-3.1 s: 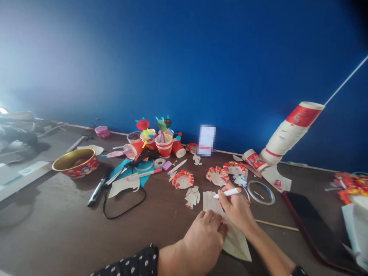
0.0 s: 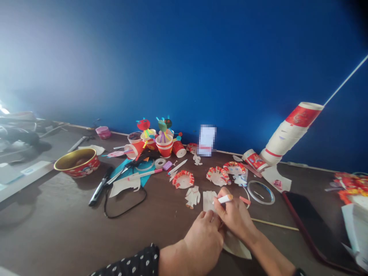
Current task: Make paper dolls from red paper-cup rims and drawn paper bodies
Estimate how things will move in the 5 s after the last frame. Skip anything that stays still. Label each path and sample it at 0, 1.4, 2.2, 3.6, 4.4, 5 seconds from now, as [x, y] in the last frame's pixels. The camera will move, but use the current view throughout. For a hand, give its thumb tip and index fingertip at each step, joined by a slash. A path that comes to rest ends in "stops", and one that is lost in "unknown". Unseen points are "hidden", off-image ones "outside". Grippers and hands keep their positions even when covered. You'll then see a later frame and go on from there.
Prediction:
white pen: [224, 199] [222, 192] [223, 194] [225, 194] [226, 195] [231, 192]
left hand: [222, 240]/[223, 227] [222, 239]/[224, 226] [222, 239]/[223, 226] [222, 240]/[223, 228] [223, 239]/[223, 226] [217, 224]/[224, 221]
right hand: [217, 197]/[219, 201] [216, 192]/[216, 196] [216, 193]/[216, 197] [217, 193]/[218, 198] [218, 194]/[219, 199] [222, 190]/[224, 196]

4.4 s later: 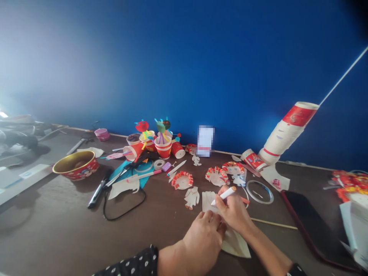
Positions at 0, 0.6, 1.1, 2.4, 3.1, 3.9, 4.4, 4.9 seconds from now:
white pen: [224, 195] [230, 192] [233, 188] [223, 198] stops
small white paper piece: [209, 202] [211, 202] [213, 206] [211, 201] [206, 195] [200, 181] [197, 186] [196, 182]
cream paper-cup wall piece: [235, 243] [235, 243] [235, 243] [235, 243] [235, 243] [235, 243] [235, 243] [220, 194]
black-handled scissors: hidden hidden [242, 237] [242, 237] [244, 234] [234, 217] [229, 209] [241, 195]
left hand: [222, 239]/[222, 226] [215, 224]/[223, 221] [208, 217]/[206, 193] [206, 210]/[201, 187] [196, 201]/[196, 183] [202, 192]/[200, 190] [197, 196]/[195, 181] [208, 189]/[205, 182]
right hand: [216, 194]/[218, 200] [221, 190]/[223, 196] [226, 186]/[228, 194] [250, 190]/[251, 198] [252, 228]/[242, 232] unknown

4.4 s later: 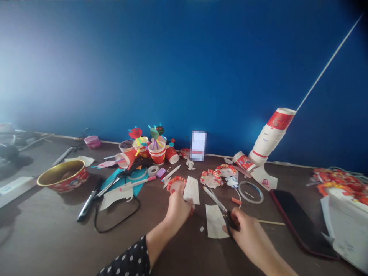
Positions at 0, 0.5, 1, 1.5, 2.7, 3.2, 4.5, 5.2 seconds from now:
cream paper-cup wall piece: [216, 222] [213, 196] [200, 194] [189, 183] [187, 185] [186, 185] [186, 185] [191, 190]
black-handled scissors: [223, 211] [234, 196] [222, 197] [213, 209] [213, 212] [213, 211] hidden [213, 207]
left hand: [192, 200]/[190, 186] [202, 192]/[199, 185] [205, 196]/[204, 195] [195, 186]/[194, 186] [198, 187]/[197, 186] [198, 187]/[197, 185] [198, 189]/[197, 186] [203, 195]/[202, 192]
right hand: [228, 225]/[232, 224] [221, 205]/[229, 203] [210, 206]/[215, 205] [209, 217]/[214, 231] [212, 222]/[216, 240] [214, 221]/[216, 239] unknown

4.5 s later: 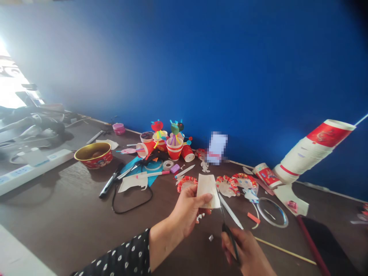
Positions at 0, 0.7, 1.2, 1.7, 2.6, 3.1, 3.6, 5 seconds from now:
cream paper-cup wall piece: [208, 191] [212, 198] [212, 197] [211, 196] [212, 201] [217, 205] [220, 206] [218, 225]
black-handled scissors: hidden [227, 218] [230, 219] [234, 221] [232, 222] [232, 222] hidden [245, 211]
left hand: [214, 195]/[213, 192] [219, 202]/[217, 199] [219, 201]/[216, 199] [217, 200]/[214, 199] [213, 193]/[206, 197] [217, 199]/[209, 200] [218, 201]/[207, 202] [224, 219]/[220, 218]

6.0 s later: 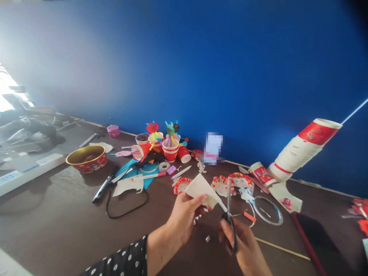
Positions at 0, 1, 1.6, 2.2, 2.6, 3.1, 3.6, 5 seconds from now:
cream paper-cup wall piece: [202, 192] [200, 187] [200, 187] [200, 187] [200, 187] [201, 187] [200, 188] [209, 198]
black-handled scissors: [229, 214] [220, 225] [220, 226] [220, 226] [220, 226] [221, 224] [220, 225] [229, 218]
left hand: [208, 195]/[208, 194] [205, 191]/[205, 191] [204, 191]/[204, 192] [205, 191]/[204, 191] [205, 191]/[204, 191] [204, 190]/[203, 192] [205, 190]/[203, 192] [214, 207]/[212, 202]
right hand: [220, 221]/[221, 237] [219, 242]/[226, 255] [218, 241]/[225, 254] [217, 238]/[226, 254] [218, 238]/[227, 255] [222, 236]/[228, 253] [220, 241]/[227, 254] [227, 229]/[232, 248]

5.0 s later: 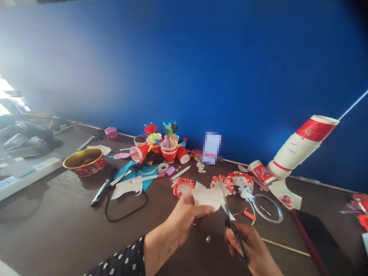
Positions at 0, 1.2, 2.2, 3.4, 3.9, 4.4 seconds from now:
cream paper-cup wall piece: [208, 199] [212, 205] [215, 211] [219, 226] [222, 210] [220, 205]
black-handled scissors: [229, 218] [230, 220] [229, 228] [243, 209] [249, 213] [247, 216]
left hand: [214, 207]/[211, 202] [213, 206]/[210, 207] [217, 213]/[214, 214] [221, 225]/[219, 222] [224, 220]/[224, 220] [219, 212]/[214, 219]
right hand: [227, 229]/[232, 248] [231, 231]/[231, 251] [224, 231]/[224, 251] [238, 216]/[232, 228] [234, 219]/[235, 225] [232, 218]/[231, 228]

